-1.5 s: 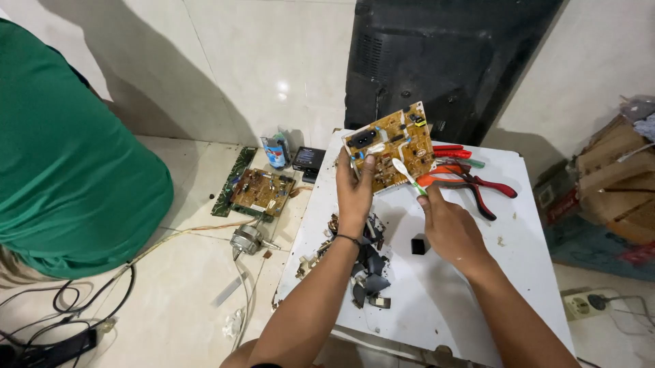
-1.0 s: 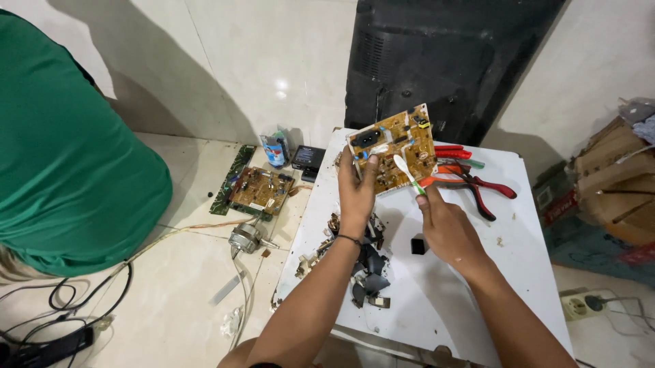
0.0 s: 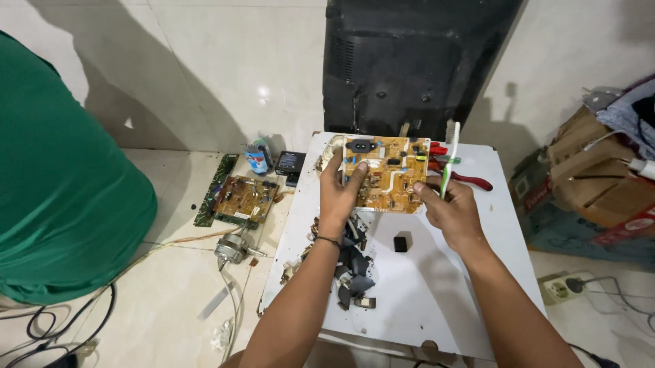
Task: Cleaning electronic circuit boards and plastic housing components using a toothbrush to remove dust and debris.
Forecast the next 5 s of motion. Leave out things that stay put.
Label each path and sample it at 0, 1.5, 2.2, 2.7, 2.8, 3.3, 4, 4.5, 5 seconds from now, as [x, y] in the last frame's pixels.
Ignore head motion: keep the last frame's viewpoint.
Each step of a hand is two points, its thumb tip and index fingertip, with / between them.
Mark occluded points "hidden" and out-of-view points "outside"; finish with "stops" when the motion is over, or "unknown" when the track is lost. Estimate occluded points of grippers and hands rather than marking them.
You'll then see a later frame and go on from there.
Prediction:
yellow-brown circuit board: [385, 173] [392, 178] [387, 178] [383, 175] [386, 174] [380, 142] [354, 140] [348, 145] [344, 145]
white and green toothbrush: [448, 166] [441, 169] [442, 168] [446, 168] [452, 164] [424, 171] [389, 186] [411, 175] [409, 175]
left hand: [361, 165]/[338, 151] [369, 168]/[357, 148] [361, 167]/[344, 151] [361, 165]/[342, 149] [360, 164]/[343, 147] [367, 169]/[366, 160] [339, 165]/[332, 155] [337, 158]/[339, 158] [337, 159]/[334, 155]
right hand: [418, 187]/[419, 188] [418, 189]/[424, 199] [415, 193]/[418, 203] [423, 186]/[418, 188] [425, 184]/[419, 185] [405, 186]/[407, 181] [399, 199]/[395, 210] [421, 187]/[414, 201] [421, 186]/[411, 207]

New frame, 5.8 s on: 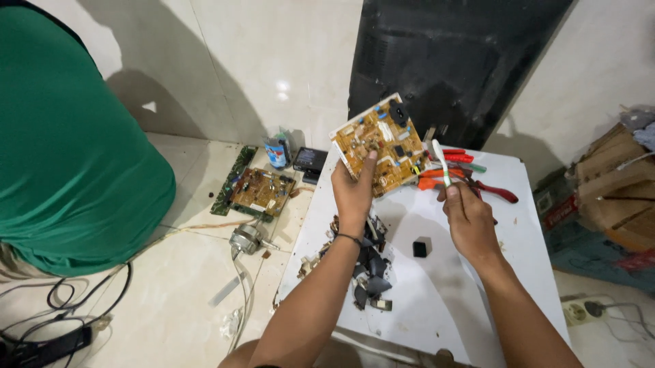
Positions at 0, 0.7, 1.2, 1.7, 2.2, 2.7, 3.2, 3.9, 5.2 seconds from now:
yellow-brown circuit board: [382, 144] [397, 161] [406, 168] [401, 164] [388, 154] [389, 158] [390, 158] [393, 159] [424, 181]
white and green toothbrush: [445, 172] [442, 179] [439, 174] [427, 179] [430, 181] [443, 175] [440, 175] [468, 166] [486, 165]
left hand: [374, 156]/[370, 152] [387, 158]/[380, 162] [399, 167]/[391, 172] [395, 163]/[387, 176] [378, 159]/[373, 161] [381, 159]/[377, 162] [383, 157]/[377, 161] [389, 158]/[384, 161] [416, 180]/[401, 181]
right hand: [453, 186]/[439, 202] [452, 184]/[446, 198] [449, 184]/[445, 205] [436, 188]/[435, 215] [442, 191]/[443, 217] [454, 184]/[444, 206] [453, 185]/[442, 205] [478, 174]/[460, 199] [458, 186]/[462, 197]

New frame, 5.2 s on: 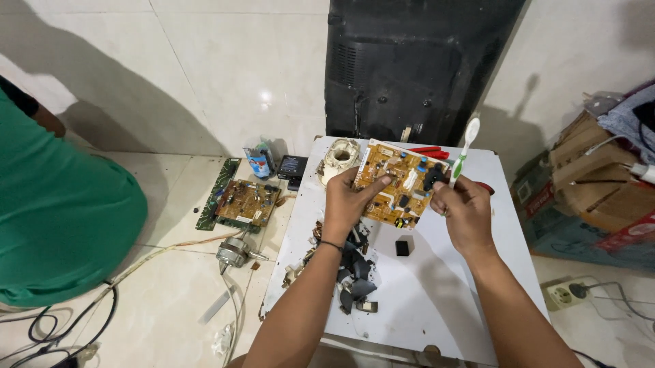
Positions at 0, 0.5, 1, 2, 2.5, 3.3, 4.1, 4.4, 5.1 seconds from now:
white and green toothbrush: [460, 163] [467, 166] [468, 168] [460, 163] [461, 168] [460, 174] [466, 171] [461, 174] [471, 171]
left hand: [393, 181]/[379, 182] [392, 186]/[374, 188] [392, 187]/[370, 194] [392, 183]/[372, 181] [397, 193]/[381, 177] [389, 176]/[370, 156] [376, 175]/[375, 157] [383, 178]/[378, 166] [380, 186]/[374, 162]
right hand: [435, 185]/[439, 195] [439, 193]/[438, 194] [440, 196]/[440, 194] [437, 180]/[437, 193] [435, 180]/[439, 196] [428, 181]/[436, 194] [434, 177]/[439, 187] [430, 180]/[437, 191] [435, 177]/[439, 182]

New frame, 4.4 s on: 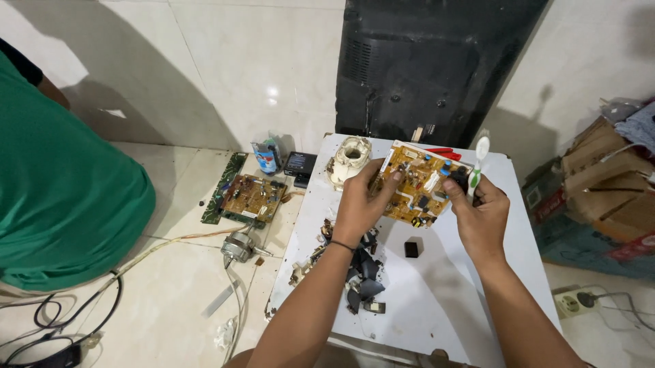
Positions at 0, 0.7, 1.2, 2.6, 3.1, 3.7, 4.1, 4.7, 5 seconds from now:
white and green toothbrush: [476, 175] [486, 172] [490, 171] [491, 171] [485, 170] [501, 169] stops
left hand: [397, 176]/[390, 164] [392, 185]/[387, 160] [395, 179]/[388, 156] [395, 179]/[391, 164] [399, 178]/[385, 163] [394, 176]/[395, 157] [383, 172]/[390, 156] [390, 173]/[393, 157] [393, 175]/[390, 161]
right hand: [444, 180]/[450, 192] [449, 177]/[453, 182] [451, 178]/[455, 173] [447, 180]/[452, 176] [444, 181]/[448, 179] [459, 176]/[458, 174] [457, 176]/[457, 173] stops

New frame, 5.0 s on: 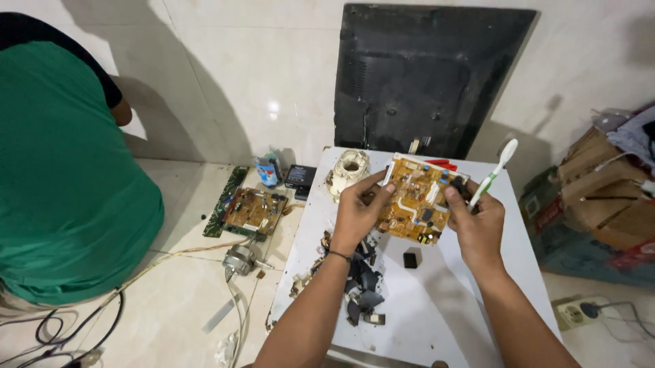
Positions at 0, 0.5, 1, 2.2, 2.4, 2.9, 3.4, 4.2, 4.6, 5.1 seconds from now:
yellow-brown circuit board: [419, 198] [419, 196] [423, 197] [423, 196] [426, 193] [401, 174] [387, 162] [373, 152] [383, 157] [380, 158]
white and green toothbrush: [490, 179] [496, 179] [496, 181] [496, 178] [501, 179] [419, 189] [408, 191] [400, 199] [384, 221] [401, 195]
left hand: [390, 188]/[387, 174] [386, 186]/[388, 188] [391, 189]/[389, 188] [383, 181]/[385, 172] [404, 198]/[397, 180] [367, 179]/[368, 170] [356, 175]/[352, 166] [342, 174]/[343, 163] [346, 176]/[345, 164] [348, 178]/[341, 167]
right hand: [449, 190]/[451, 187] [453, 187]/[456, 183] [456, 187]/[456, 184] [458, 186]/[456, 187] [463, 186]/[456, 186] [434, 198]/[433, 197] [421, 211]/[421, 217] [416, 215]/[407, 224] [399, 225]/[392, 236] [411, 213]/[407, 217]

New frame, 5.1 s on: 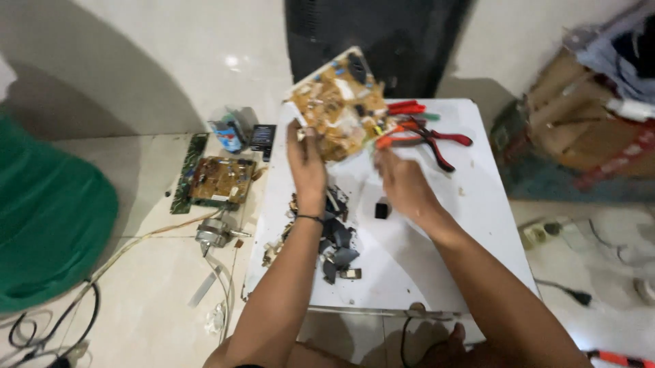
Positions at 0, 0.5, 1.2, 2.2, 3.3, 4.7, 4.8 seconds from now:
yellow-brown circuit board: [339, 105] [343, 117] [328, 117] [318, 108] [350, 123] [355, 141] [355, 140]
white and green toothbrush: [366, 143] [379, 135] [351, 147] [346, 146] [369, 151] [384, 142] [394, 133]
left hand: [307, 132]/[298, 120] [315, 140]/[306, 125] [299, 138]/[295, 128] [287, 128]/[278, 117] [311, 132]/[308, 117] [316, 129]/[313, 122] [312, 130]/[311, 122]
right hand: [378, 161]/[375, 167] [391, 155]/[385, 162] [368, 165]/[360, 168] [364, 162]/[359, 172] [388, 167]/[386, 163] [400, 152]/[406, 165] [412, 141]/[419, 151]

